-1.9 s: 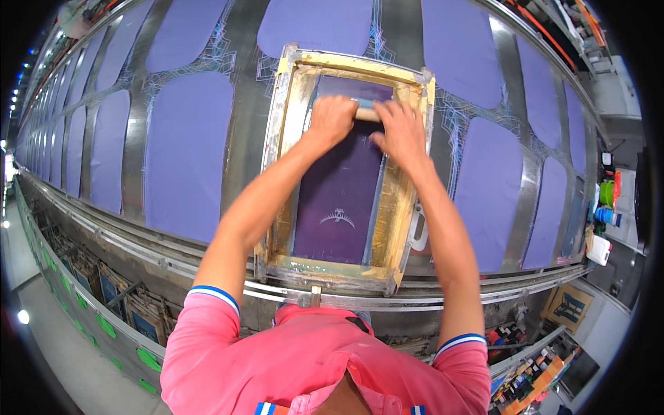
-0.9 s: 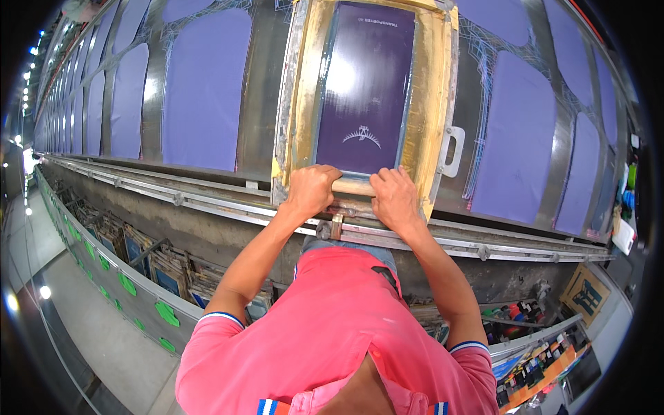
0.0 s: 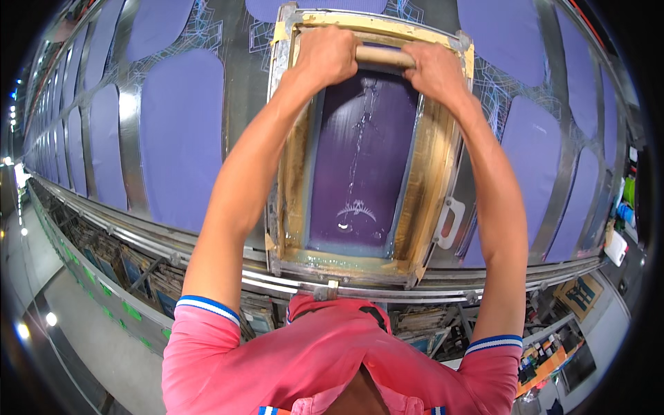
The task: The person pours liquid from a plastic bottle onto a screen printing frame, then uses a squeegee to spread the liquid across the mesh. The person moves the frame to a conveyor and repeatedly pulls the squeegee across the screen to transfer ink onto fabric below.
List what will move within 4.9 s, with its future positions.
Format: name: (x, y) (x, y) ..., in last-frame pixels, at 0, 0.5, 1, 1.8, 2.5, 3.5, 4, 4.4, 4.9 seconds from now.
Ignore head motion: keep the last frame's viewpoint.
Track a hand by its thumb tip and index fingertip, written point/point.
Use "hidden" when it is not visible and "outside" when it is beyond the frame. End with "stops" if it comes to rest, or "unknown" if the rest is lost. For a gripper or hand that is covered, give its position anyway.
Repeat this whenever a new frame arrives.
wooden-handled squeegee: (378, 56) (345, 252) (355, 253) (325, 257) (320, 254) (375, 33) (320, 247) (356, 110) (372, 46)
screen printing frame: (366, 148) (366, 148) (362, 150) (356, 146) (346, 145) stops
left hand: (345, 57)/(355, 54) (322, 243)/(334, 235) (339, 253)/(341, 249) (302, 257)/(316, 246) (300, 252)/(313, 239) (351, 45)/(351, 35) (300, 237)/(310, 229) (333, 117)/(335, 106) (346, 53)/(346, 44)
right hand: (408, 72)/(406, 57) (369, 253)/(369, 243) (468, 176)/(463, 178) (449, 186)/(446, 188) (442, 178)/(440, 178) (411, 51)/(407, 48) (351, 247)/(349, 242) (393, 123)/(388, 120) (406, 58)/(397, 50)

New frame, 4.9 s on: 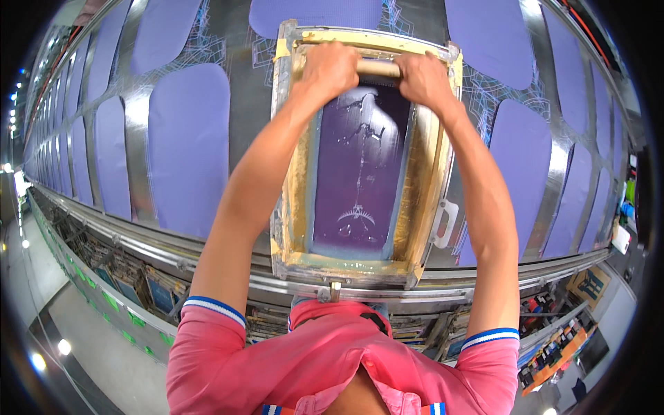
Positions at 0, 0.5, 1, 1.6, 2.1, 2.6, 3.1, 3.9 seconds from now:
wooden-handled squeegee: (375, 67) (345, 256) (351, 250) (215, 236) (215, 243) (204, 132) (214, 52) (209, 195)
screen printing frame: (362, 154) (362, 154) (360, 160) (223, 145) stops
left hand: (353, 76)/(352, 68) (328, 252)/(334, 247) (330, 253)/(337, 244) (200, 238)/(209, 226) (202, 242)/(207, 233) (194, 136)/(200, 126) (200, 61)/(207, 57) (197, 193)/(201, 192)
right hand: (406, 76)/(397, 69) (368, 259)/(369, 249) (455, 177)/(456, 177) (306, 163)/(312, 170) (296, 157)/(306, 162) (264, 142)/(285, 127) (235, 54)/(235, 49) (223, 196)/(222, 193)

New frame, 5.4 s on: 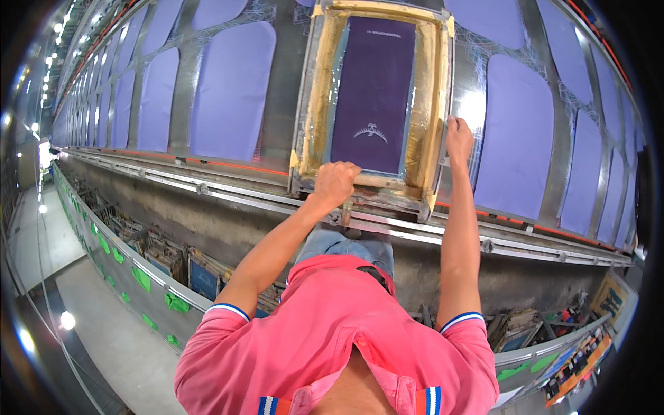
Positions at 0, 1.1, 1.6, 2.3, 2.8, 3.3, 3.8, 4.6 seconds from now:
wooden-handled squeegee: (365, 179) (231, 159) (236, 135) (260, 16) (232, 136) (247, 59) (254, 35) (234, 156)
screen printing frame: (372, 102) (264, 89) (269, 91) (250, 89) stops
left hand: (349, 179)/(356, 174) (220, 159)/(227, 152) (227, 136)/(232, 129) (248, 19)/(252, 17) (222, 134)/(228, 131) (235, 62)/(239, 62) (241, 39)/(247, 37) (223, 157)/(230, 151)
right hand: (454, 119)/(462, 118) (323, 95)/(328, 100) (317, 94)/(326, 97) (271, 16)/(273, 14) (243, 134)/(242, 133) (258, 60)/(259, 60) (266, 35)/(266, 35) (310, 92)/(322, 92)

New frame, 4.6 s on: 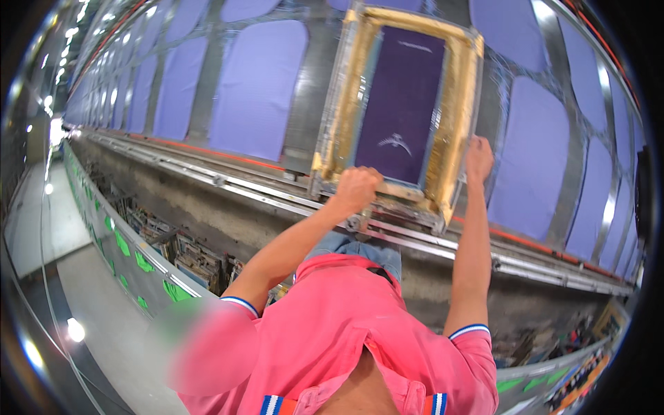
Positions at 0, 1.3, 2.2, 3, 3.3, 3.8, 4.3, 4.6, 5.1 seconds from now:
wooden-handled squeegee: (385, 188) (257, 163) (306, 17) (274, 118) (305, 27) (292, 56) (263, 157) (267, 159) (207, 143)
screen printing frame: (399, 111) (292, 88) (294, 91) (294, 91) (294, 91) (294, 91) (294, 91) (293, 90) (230, 79)
left hand: (369, 187)/(378, 180) (246, 160)/(254, 154) (293, 20)/(297, 19) (262, 117)/(263, 118) (291, 31)/(295, 30) (278, 56)/(283, 56) (253, 156)/(261, 152) (255, 158)/(261, 154) (199, 144)/(205, 137)
right hand: (476, 137)/(479, 137) (356, 99)/(359, 103) (318, 21)/(319, 19) (286, 120)/(287, 119) (318, 32)/(317, 30) (306, 56)/(305, 54) (276, 148)/(286, 136) (362, 103)/(368, 107) (271, 83)/(279, 84)

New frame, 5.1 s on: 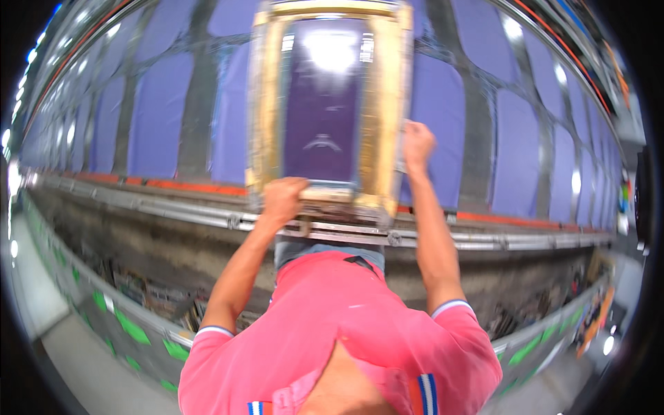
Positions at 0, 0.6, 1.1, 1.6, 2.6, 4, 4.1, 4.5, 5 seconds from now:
wooden-handled squeegee: (316, 194) (278, 197) (295, 100) (316, 30) (303, 86) (288, 188) (288, 188) (258, 183) (193, 176)
screen printing frame: (326, 107) (302, 112) (303, 112) (303, 112) (303, 112) (299, 114) (298, 114) (272, 96) (227, 103)
left hand: (299, 196)/(309, 186) (260, 196)/(270, 189) (280, 103)/(288, 93) (300, 33)/(307, 31) (287, 86)/(292, 86) (271, 188)/(278, 182) (271, 188)/(277, 183) (242, 186)/(251, 174) (180, 176)/(191, 167)
right hand: (412, 125)/(412, 126) (376, 123)/(378, 127) (367, 99)/(377, 94) (331, 36)/(328, 32) (320, 88)/(316, 86) (374, 122)/(382, 127) (376, 121)/(381, 127) (360, 106)/(360, 113) (283, 117)/(289, 121)

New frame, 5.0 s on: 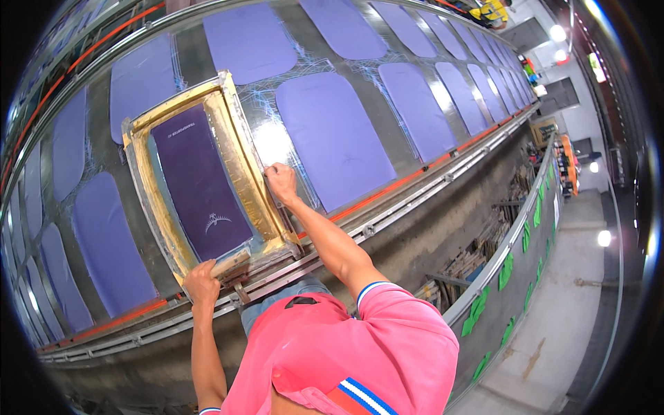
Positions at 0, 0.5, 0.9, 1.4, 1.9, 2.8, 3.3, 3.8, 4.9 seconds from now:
wooden-handled squeegee: (221, 267) (216, 244) (180, 143) (179, 124) (226, 260) (181, 141) (227, 267) (233, 259) (249, 274)
screen printing frame: (204, 185) (199, 186) (200, 193) (200, 193) (200, 193) (200, 193) (200, 193) (196, 189) (217, 200)
left hand: (209, 276)/(213, 261) (203, 262)/(205, 247) (169, 153)/(172, 142) (165, 133)/(170, 129) (213, 265)/(218, 257) (169, 148)/(174, 144) (218, 270)/(219, 263) (221, 265)/(222, 260) (240, 276)/(240, 269)
right hand: (267, 167)/(270, 170) (260, 169)/(263, 171) (221, 127)/(227, 115) (196, 119)/(194, 118) (240, 254)/(237, 251) (196, 134)/(194, 134) (239, 270)/(232, 252) (267, 155)/(275, 165) (282, 174)/(286, 178)

